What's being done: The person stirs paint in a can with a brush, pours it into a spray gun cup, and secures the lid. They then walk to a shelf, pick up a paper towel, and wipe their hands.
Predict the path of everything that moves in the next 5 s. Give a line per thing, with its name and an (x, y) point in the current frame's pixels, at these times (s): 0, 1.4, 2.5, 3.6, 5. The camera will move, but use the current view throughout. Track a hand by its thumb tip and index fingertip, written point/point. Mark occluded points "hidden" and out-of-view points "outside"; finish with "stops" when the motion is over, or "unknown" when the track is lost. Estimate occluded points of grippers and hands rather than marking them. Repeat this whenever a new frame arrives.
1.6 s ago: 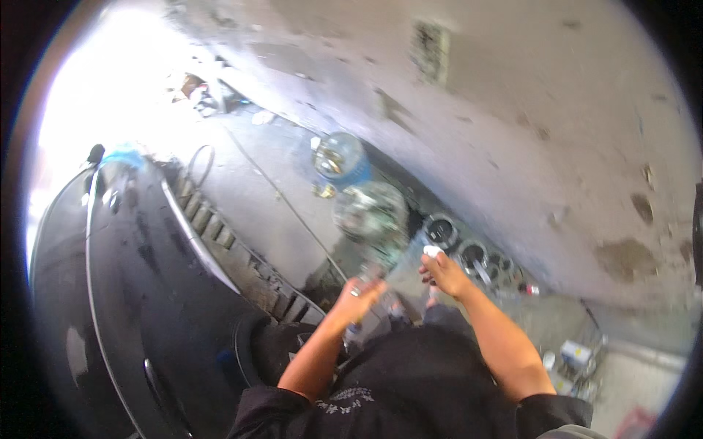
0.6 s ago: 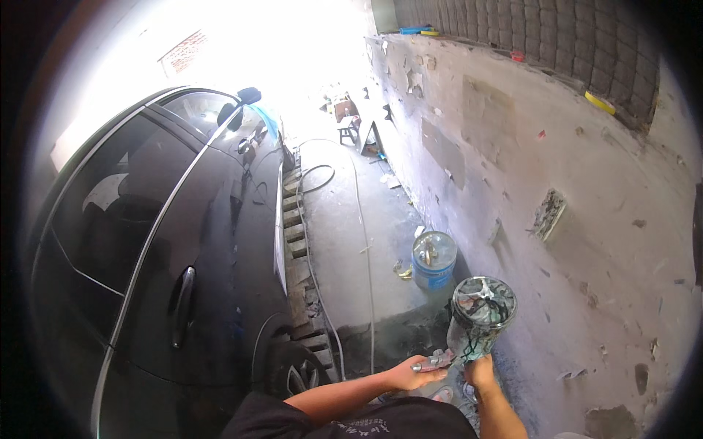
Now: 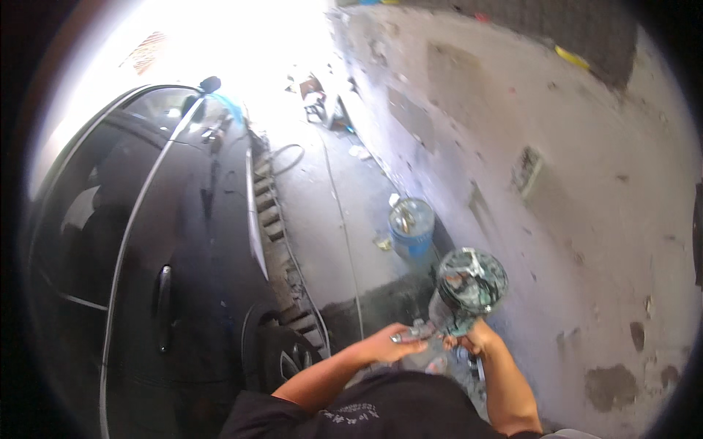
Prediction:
paint spray gun with cup: (448, 314) (430, 304) (442, 336) (441, 321) (455, 319)
paint-stained spray cup lid: (472, 280) (464, 299) (477, 341) (493, 304) (494, 314)
left hand: (421, 346)/(417, 340) (408, 332)/(400, 330) (411, 358)/(404, 353) (417, 343)/(410, 341) (430, 346)/(422, 344)
right hand: (451, 317)/(442, 324) (503, 297)/(503, 282) (484, 364)/(458, 327) (485, 330)/(503, 265) (493, 344)/(485, 288)

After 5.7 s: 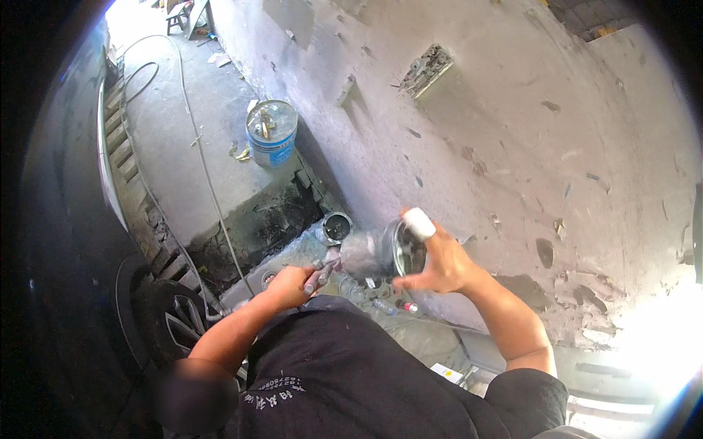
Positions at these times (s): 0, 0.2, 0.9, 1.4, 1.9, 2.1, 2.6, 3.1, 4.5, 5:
paint spray gun with cup: (354, 256) (352, 244) (286, 186) (200, 155) (120, 146) (102, 164) hidden hidden outside outside
paint-stained spray cup lid: (408, 250) (405, 235) (307, 153) (162, 91) hidden hidden hidden hidden hidden hidden
long grey air hose: (192, 266) (192, 266) (192, 266) (192, 266) (213, 205) (222, 185) (264, 196) (244, 300) outside outside
left hand: (320, 284)/(315, 278) (312, 276)/(311, 268) (289, 223)/(279, 235) (233, 186)/(227, 200) (172, 161)/(178, 184) (154, 162)/(169, 170) (90, 383)/(96, 353) unknown
right hand: (400, 276)/(410, 210) (392, 241)/(426, 209) (451, 182)/(401, 175) (346, 193)/(346, 171) (292, 208)/(285, 191) (277, 226)/(262, 204) (264, 281)/(234, 260) (320, 405)/(271, 412) outside outside

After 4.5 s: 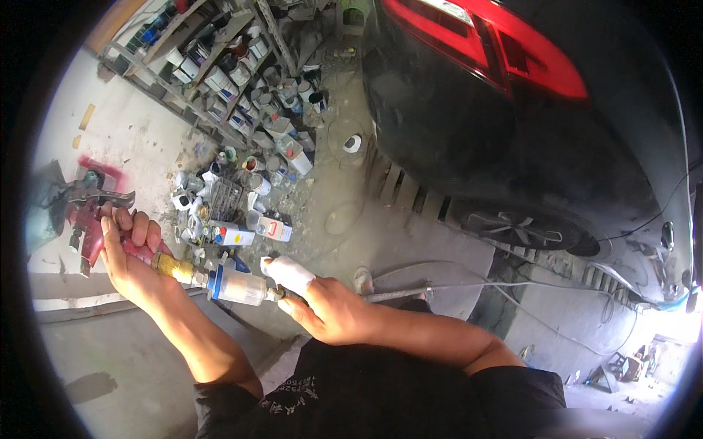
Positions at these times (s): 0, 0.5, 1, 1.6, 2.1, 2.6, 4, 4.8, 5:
paint spray gun with cup: (93, 225) (106, 244) (116, 282) (112, 321) (119, 282) (168, 190) (210, 33) outside outside
paint-stained spray cup lid: hidden hidden hidden hidden hidden (103, 181) (173, 27) outside outside
long grey air hose: (412, 292) (428, 304) (445, 305) (468, 291) (448, 272) (418, 260) stops
left hand: (106, 220)/(114, 202) (118, 240)/(128, 226) (114, 274)/(126, 275) (126, 307)/(139, 312) (151, 281)/(151, 281) (191, 200)/(199, 211) (230, 42)/(231, 42) outside outside
right hand: (288, 305)/(277, 262) (333, 331)/(320, 283) (363, 331)/(349, 290) (417, 266)/(422, 254) (443, 283)/(448, 284) (448, 281)/(454, 276) (324, 44)/(324, 49) (358, 33)/(364, 36) (365, 28)/(370, 30)

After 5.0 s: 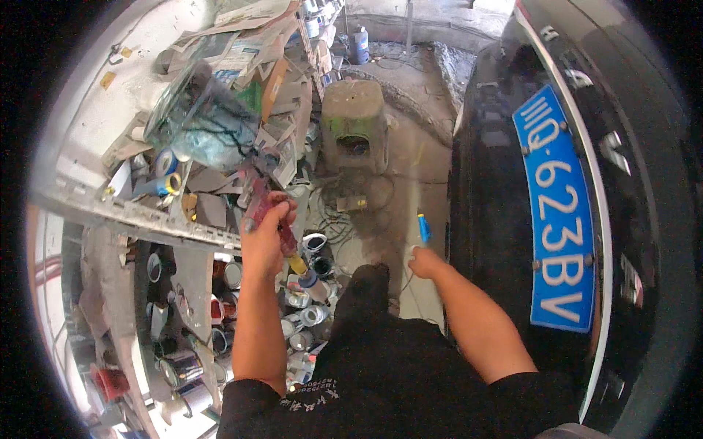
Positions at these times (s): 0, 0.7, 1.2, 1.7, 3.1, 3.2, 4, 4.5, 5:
paint spray gun with cup: (247, 165) (273, 10) (224, 7) (216, 25) (229, 12) stops
paint-stained spray cup lid: (176, 101) outside outside (199, 7) (206, 3) stops
left hand: (283, 205)/(283, 197) (291, 33)/(290, 38) (235, 11)/(235, 14) (221, 30)/(221, 35) (278, 210)/(283, 212) (276, 220)/(281, 222) (282, 307)/(286, 309) (306, 315)/(307, 315) (311, 311)/(311, 312)
right hand: (408, 263)/(413, 255) (403, 172)/(410, 171) (410, 144)/(410, 142) (426, 157)/(429, 157) (378, 119)/(370, 119) (374, 122)/(366, 122) (410, 180)/(408, 179) (426, 188)/(423, 186) (431, 190)/(427, 186)

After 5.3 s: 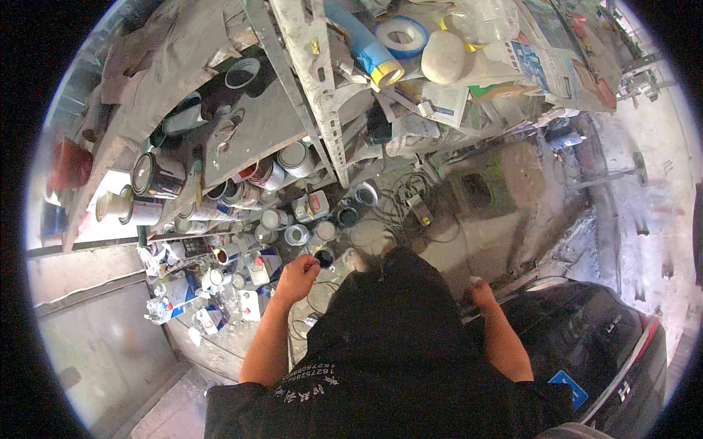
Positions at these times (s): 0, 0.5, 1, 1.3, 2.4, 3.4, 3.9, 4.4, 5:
white paper towel roll: outside outside outside outside (469, 127) outside outside hidden hidden
white paper towel sheet: hidden hidden hidden hidden (533, 107) (550, 175) (488, 164) (336, 228) (193, 345)
left hand: (317, 268)/(315, 264) (354, 175)/(349, 162) outside outside (503, 121)/(477, 106) outside (466, 188)/(449, 153) (319, 261)/(319, 231) (200, 360)/(195, 344)
right hand: (469, 286)/(472, 282) (452, 268)/(453, 264) (439, 254)/(439, 252) (450, 254)/(453, 252) (569, 112)/(566, 81) (570, 150)/(565, 124) (513, 140)/(499, 116) (343, 197)/(322, 175) (183, 336)/(172, 317)

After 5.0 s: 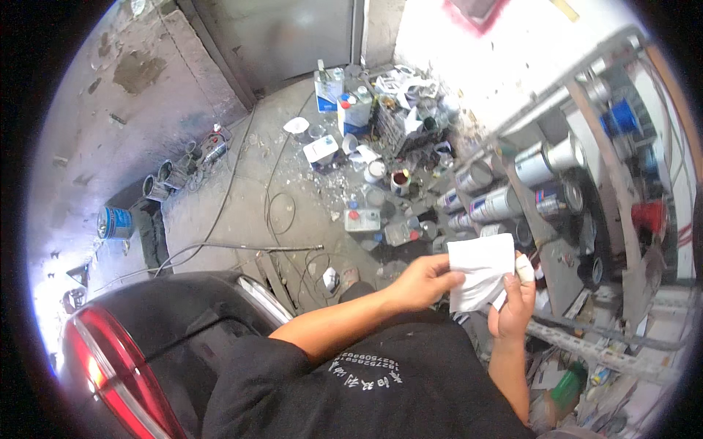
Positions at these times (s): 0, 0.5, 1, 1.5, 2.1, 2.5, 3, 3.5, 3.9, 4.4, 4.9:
white paper towel sheet: (480, 271) (348, 175) (248, 96) (253, 54) (271, 78) (289, 127) (276, 118) (245, 99) (221, 123) (239, 170) (238, 169)
left hand: (463, 279)/(471, 265) (318, 176)/(327, 173) (234, 104)/(240, 99) (243, 51)/(247, 47) (278, 60)/(294, 64) (300, 113)/(301, 119) (277, 96)/(284, 108) (244, 91)/(249, 93) (218, 121)/(219, 123) (234, 168)/(236, 172) (233, 169)/(236, 170)
right hand: (507, 276)/(511, 250) (363, 161)/(372, 137) (264, 84)/(265, 70) (286, 39)/(289, 26) (278, 75)/(299, 72) (295, 138)/(314, 140) (288, 131)/(303, 127) (256, 104)/(269, 101) (298, 101)/(303, 104) (333, 108)/(342, 103) (321, 114)/(331, 108)

